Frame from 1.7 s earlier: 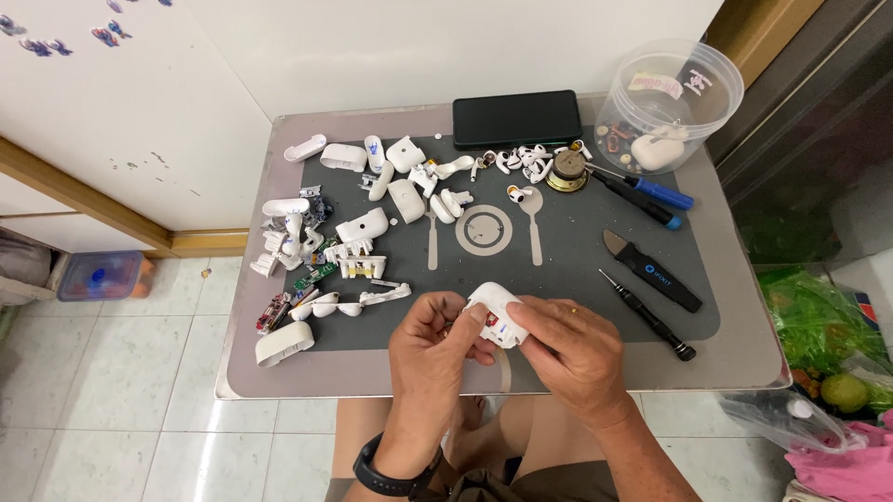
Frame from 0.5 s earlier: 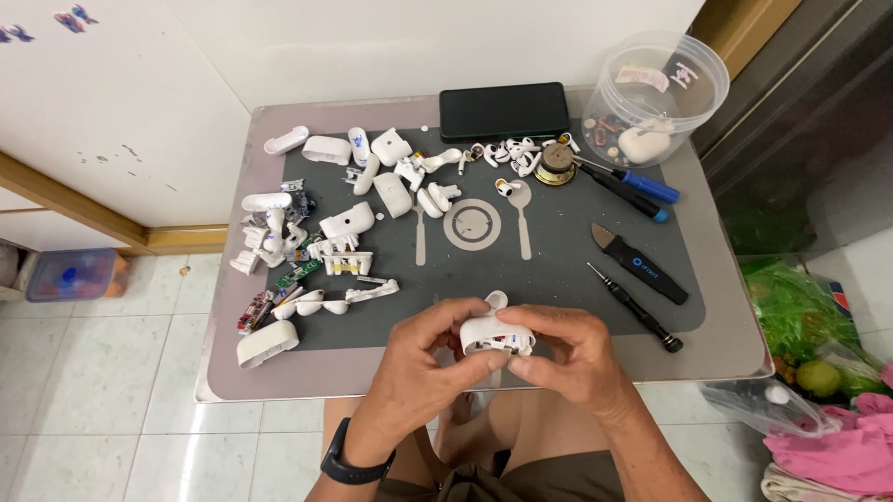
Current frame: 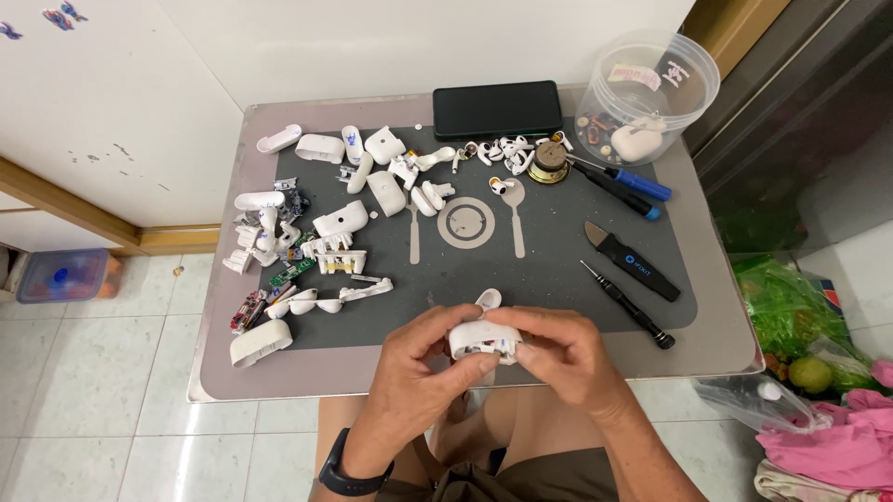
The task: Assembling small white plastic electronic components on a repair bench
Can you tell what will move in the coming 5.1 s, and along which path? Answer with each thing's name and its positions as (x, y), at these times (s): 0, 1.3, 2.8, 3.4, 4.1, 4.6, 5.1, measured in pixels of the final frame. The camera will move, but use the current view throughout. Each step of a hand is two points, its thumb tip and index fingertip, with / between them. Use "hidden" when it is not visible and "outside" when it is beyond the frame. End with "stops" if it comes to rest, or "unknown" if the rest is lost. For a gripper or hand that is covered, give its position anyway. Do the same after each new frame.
white earbud case body: (484, 340) (486, 326) (563, 268) (560, 272) stops
white plastic case insert: (366, 290) (366, 290) (366, 290) (366, 290) (375, 297) (365, 285) (354, 271)
small metal hinge piece: (366, 279) (366, 279) (366, 279) (366, 279) (366, 289) (376, 276) (386, 263)
left hand: (497, 360)/(490, 317) (475, 341)/(483, 300) (443, 396)/(453, 383) (382, 319)/(380, 296) (357, 305)/(358, 307) (380, 295)/(381, 311) (343, 271)/(330, 287)
right hand: (517, 349)/(491, 315) (496, 339)/(493, 300) (568, 281)/(577, 267) (560, 286)/(580, 260) (566, 281)/(584, 258) (565, 283)/(578, 264) (577, 282)/(586, 260)

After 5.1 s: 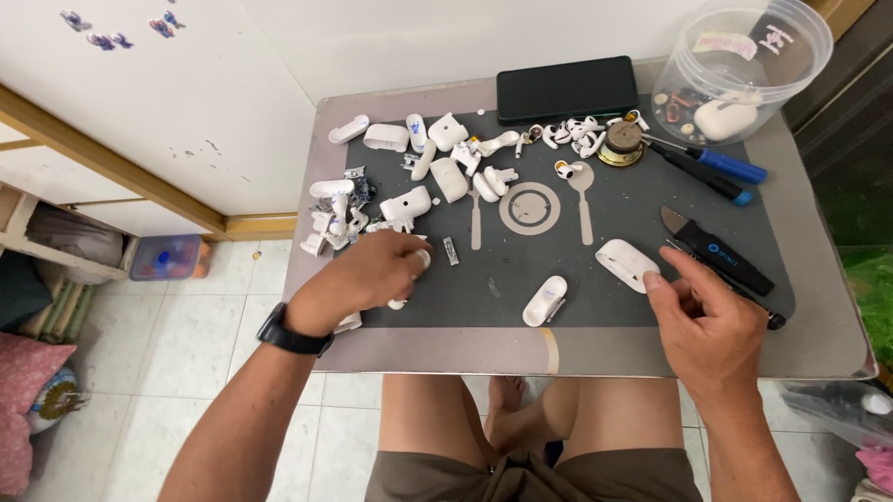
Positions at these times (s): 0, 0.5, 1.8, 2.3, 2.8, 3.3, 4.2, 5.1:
white earbud case lid: (546, 300) hidden (542, 289) (559, 291) (562, 292) (559, 292) (553, 294) (549, 296)
white plastic case insert: (423, 259) (593, 298) (497, 277) (533, 275) (538, 278) (541, 278) (533, 281) (527, 286)
left hand: (414, 259)/(402, 274) (579, 301)/(601, 282) (485, 292)/(482, 265) (519, 286)/(512, 263) (529, 300)/(521, 270) (525, 297)/(523, 271) (527, 298)/(520, 270) (527, 305)/(518, 266)
right hand: (656, 275)/(666, 252) (615, 326)/(615, 284) (547, 298)/(546, 292) (555, 302)/(559, 285) (559, 305)/(561, 271) (563, 304)/(565, 258) (552, 309)/(555, 258) (553, 314)/(554, 262)

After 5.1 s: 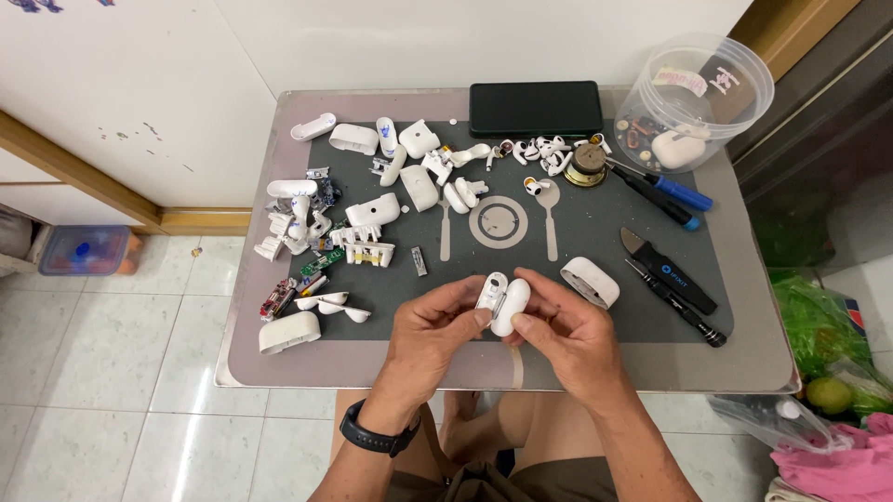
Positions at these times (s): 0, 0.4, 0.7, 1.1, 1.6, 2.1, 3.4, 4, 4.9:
left hand: (492, 316)/(484, 276) (494, 316)/(488, 279) (502, 322)/(494, 283) (498, 318)/(497, 288) (487, 312)/(494, 289) (490, 313)/(496, 292) (484, 310)/(497, 297) (487, 311)/(499, 297) (490, 310)/(498, 286)

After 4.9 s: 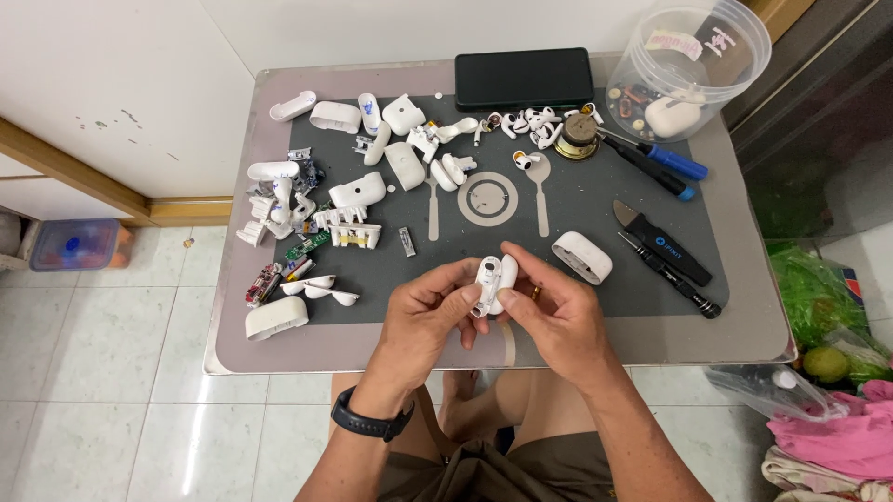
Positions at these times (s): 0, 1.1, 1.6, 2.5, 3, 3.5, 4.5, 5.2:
white earbud case body: (582, 257) (582, 257) (582, 257) (582, 257) (582, 257) (582, 257) (582, 257) (562, 261)
white earbud case lid: (505, 280) (513, 277) (507, 276) (505, 285) (503, 286) (496, 283) (491, 281) (423, 273)
white plastic case insert: (487, 284) (493, 276) (487, 277) (482, 286) (485, 293) (488, 291) (482, 280) (433, 279)
left hand: (478, 289)/(486, 264) (496, 308)/(497, 260) (490, 305)/(492, 258) (488, 305)/(492, 284) (479, 302)/(489, 292) (486, 300)/(492, 283) (488, 310)/(478, 258) (427, 283)/(454, 267)
right hand: (506, 298)/(509, 248) (510, 292)/(518, 246) (510, 290)/(506, 241) (502, 301)/(503, 258) (503, 303)/(503, 259) (501, 308)/(501, 256) (493, 307)/(501, 256) (574, 263)/(571, 242)

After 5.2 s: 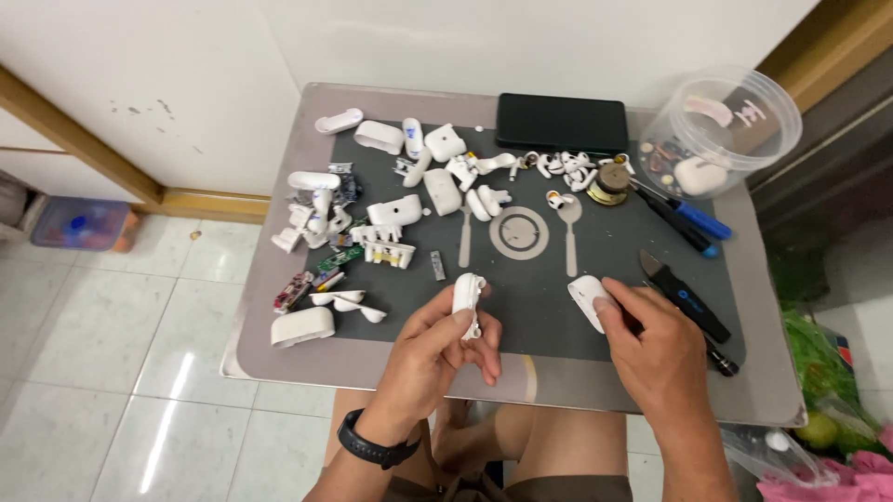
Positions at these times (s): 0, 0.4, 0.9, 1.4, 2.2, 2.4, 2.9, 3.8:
white earbud case body: (589, 301) (568, 301) (569, 303) (538, 308) (535, 310) stops
white earbud case lid: (465, 300) (464, 303) (482, 316) (492, 309) (511, 305) (509, 307) (507, 309) (514, 315)
white plastic case insert: (474, 307) (473, 309) (495, 314) (503, 316) (522, 309) (521, 311) hidden hidden
left hand: (469, 310)/(494, 297) (473, 313)/(493, 302) (501, 337)/(495, 293) (501, 333)/(483, 271) (523, 329)/(510, 286) (522, 327)/(512, 292) (526, 331)/(515, 288) (521, 331)/(520, 277)
right hand: (605, 305)/(602, 285) (578, 302)/(575, 277) (595, 302)/(569, 267) (560, 312)/(545, 274) (548, 318)/(540, 279) (545, 319)/(539, 280) (541, 322)/(539, 283) (517, 346)/(533, 282)

